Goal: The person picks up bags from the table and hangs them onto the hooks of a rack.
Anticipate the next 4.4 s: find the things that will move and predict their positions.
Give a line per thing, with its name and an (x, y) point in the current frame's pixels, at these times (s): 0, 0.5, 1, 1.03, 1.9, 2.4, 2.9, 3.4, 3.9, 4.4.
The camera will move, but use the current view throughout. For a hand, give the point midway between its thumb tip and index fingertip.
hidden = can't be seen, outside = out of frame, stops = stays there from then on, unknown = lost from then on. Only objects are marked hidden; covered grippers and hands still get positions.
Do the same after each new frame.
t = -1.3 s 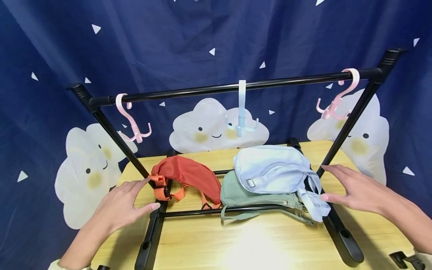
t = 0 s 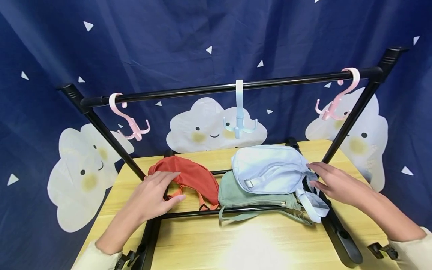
left hand: (180, 186) (195, 182) (210, 181) (210, 181) (233, 177) (248, 177) (258, 177) (264, 175) (268, 174) (271, 171)
right hand: (309, 176) (306, 174) (302, 174) (302, 174) (298, 171) (297, 168) (295, 168) stops

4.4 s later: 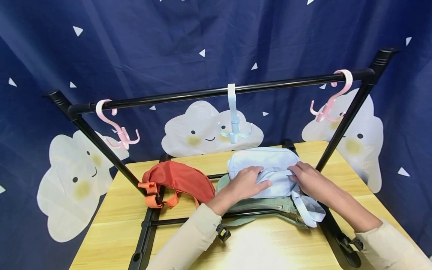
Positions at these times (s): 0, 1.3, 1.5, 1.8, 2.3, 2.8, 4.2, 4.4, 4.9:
light blue belt bag: (267, 173) (268, 173) (268, 173) (269, 172) (269, 172) (271, 173) (277, 176) stops
left hand: (267, 174) (269, 172) (269, 171) (271, 168) (275, 167) (276, 167) (287, 157) (290, 157) (292, 157)
right hand: (290, 174) (287, 173) (287, 172) (288, 171) (292, 172) (294, 171) (303, 165) (305, 164) (307, 159)

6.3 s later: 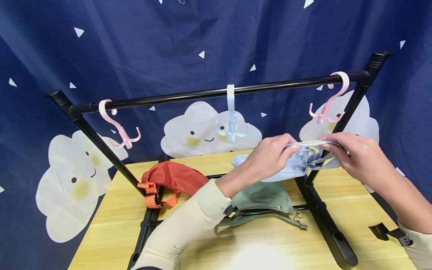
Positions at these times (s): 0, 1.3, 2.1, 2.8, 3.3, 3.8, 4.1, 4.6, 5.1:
left hand: (298, 149) (305, 132) (311, 117) (314, 108) (313, 108) (311, 112) (309, 116) (309, 121) (310, 124)
right hand: (325, 145) (345, 131) (354, 114) (358, 104) (355, 105) (352, 109) (351, 113) (350, 117) (350, 118)

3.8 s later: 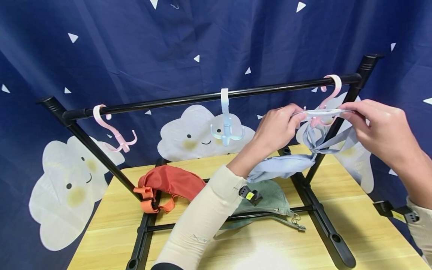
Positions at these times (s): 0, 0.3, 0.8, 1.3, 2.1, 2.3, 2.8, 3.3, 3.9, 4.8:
light blue belt bag: (283, 166) (284, 167) (284, 169) (285, 172) (284, 174) (283, 173) (282, 176) (282, 177) (281, 178) (281, 180)
left hand: (305, 114) (303, 118) (303, 123) (305, 126) (302, 130) (300, 131) (297, 134) (293, 135) (285, 138) (269, 148)
right hand: (344, 111) (344, 115) (343, 119) (343, 120) (342, 122) (342, 123) (341, 124) (341, 123) (340, 123) (336, 130)

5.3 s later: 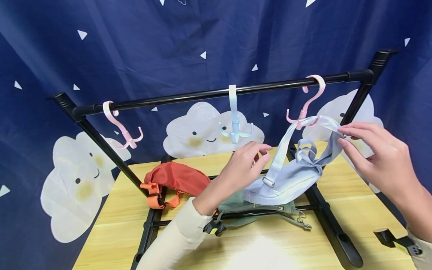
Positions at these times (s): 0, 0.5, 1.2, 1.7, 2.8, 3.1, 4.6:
left hand: (269, 152) (265, 159) (256, 170) (246, 181) (238, 205) (238, 209) (235, 236)
right hand: (343, 137) (336, 148) (311, 180) (300, 198) (286, 226) (284, 228) (287, 234)

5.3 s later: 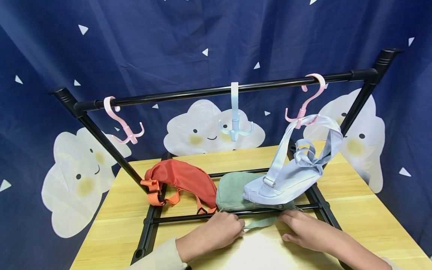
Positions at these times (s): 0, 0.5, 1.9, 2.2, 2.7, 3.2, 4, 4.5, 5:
left hand: (240, 234) (241, 235) (236, 213) (241, 204) (238, 195) (235, 187) (226, 175) (219, 169) (225, 157)
right hand: (280, 232) (279, 233) (274, 231) (268, 229) (259, 220) (254, 210) (261, 193) (261, 189) (259, 181)

